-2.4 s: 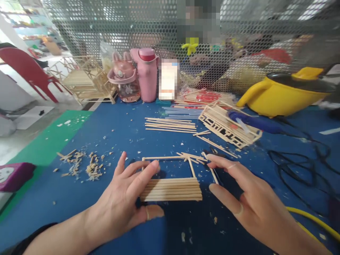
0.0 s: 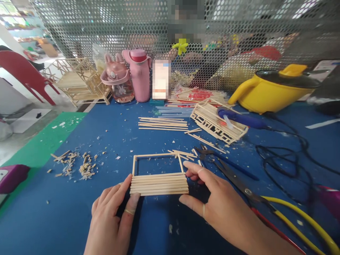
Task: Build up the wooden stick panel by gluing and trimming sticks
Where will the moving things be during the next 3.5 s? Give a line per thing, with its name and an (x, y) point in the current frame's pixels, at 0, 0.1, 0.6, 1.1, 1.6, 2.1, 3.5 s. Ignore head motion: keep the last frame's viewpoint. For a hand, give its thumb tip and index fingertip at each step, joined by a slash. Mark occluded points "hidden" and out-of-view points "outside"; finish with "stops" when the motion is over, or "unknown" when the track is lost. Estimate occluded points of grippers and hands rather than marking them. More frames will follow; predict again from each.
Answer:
wooden stick panel with frame: (159, 178) (159, 178) (159, 178) (159, 178) (160, 178) (160, 178) (167, 176)
left hand: (134, 196)/(132, 174) (134, 196)/(132, 174) (135, 195)/(133, 173) (133, 193)/(133, 171) (131, 201)/(149, 177) (132, 198)/(149, 177) (168, 192)/(171, 170)
right hand: (185, 191)/(183, 166) (185, 190)/(182, 170) (184, 186)/(180, 174) (184, 185)/(181, 173) (183, 187)/(181, 173) (183, 190)/(182, 168) (195, 190)/(199, 156)

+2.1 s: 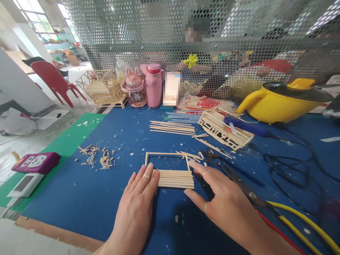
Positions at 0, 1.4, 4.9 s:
wooden stick panel with frame: (169, 174) (176, 173) (157, 160)
left hand: (145, 188)/(159, 172) (176, 186)/(179, 168) (162, 165)/(159, 137)
right hand: (189, 185)/(189, 166) (201, 183)/(205, 156) unknown

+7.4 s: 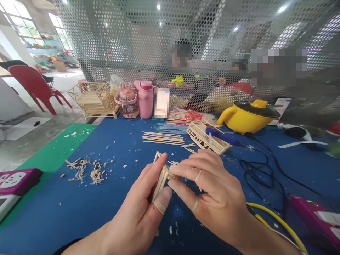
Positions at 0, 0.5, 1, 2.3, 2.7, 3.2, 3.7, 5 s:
wooden stick panel with frame: (161, 180) (162, 181) (158, 179) (156, 190) (172, 202) (178, 197) (182, 207) (184, 212)
left hand: (168, 189)/(164, 155) (167, 188)/(167, 157) (163, 183)/(161, 153) (167, 168)/(170, 151) (177, 194)/(179, 168) (179, 197)/(189, 177) (187, 210)/(192, 184) (190, 216)/(193, 192)
right hand: (173, 175)/(173, 172) (173, 176)/(173, 177) (171, 182)/(176, 165) (225, 162)/(222, 183) (201, 196)/(209, 170) (194, 196)/(195, 185) (196, 203)/(200, 194) (198, 204)/(198, 209)

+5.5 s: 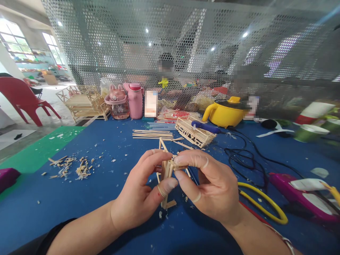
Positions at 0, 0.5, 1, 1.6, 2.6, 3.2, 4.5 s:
wooden stick panel with frame: (166, 176) (166, 176) (164, 174) (162, 175) (156, 173) (150, 161) (159, 167)
left hand: (173, 181)/(175, 156) (172, 180)/(174, 158) (171, 178)/(171, 154) (165, 164)/(162, 145) (161, 160)/(162, 141) (153, 175)/(166, 165) (159, 167)/(168, 149)
right hand: (179, 169)/(177, 167) (179, 168)/(176, 168) (178, 173)/(180, 151) (185, 160)/(177, 157) (193, 155)/(190, 144) (192, 145)/(186, 141) (169, 176)/(172, 153)

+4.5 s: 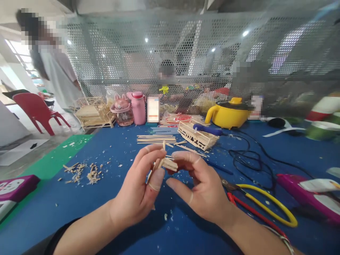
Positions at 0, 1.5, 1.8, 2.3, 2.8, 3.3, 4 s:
wooden stick panel with frame: (160, 170) (162, 177) (157, 173) (157, 177) stops
left hand: (161, 171)/(167, 154) (165, 174)/(167, 162) (160, 169)/(162, 157) (158, 170)/(161, 158) (159, 170)/(162, 159) stops
right hand: (170, 179)/(171, 158) (172, 178)/(172, 169) (188, 173)/(187, 155) (177, 172)/(176, 154) (173, 173)/(168, 168) (173, 173)/(168, 171) (172, 174)/(167, 171)

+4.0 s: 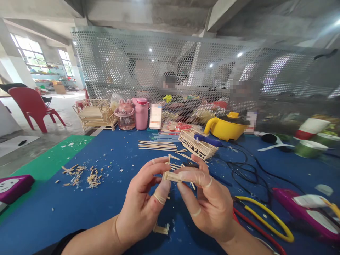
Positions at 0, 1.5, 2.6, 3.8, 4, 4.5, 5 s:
right hand: (181, 183)/(179, 180) (182, 184)/(182, 173) (182, 182)/(178, 179) (182, 183)/(178, 180) stops

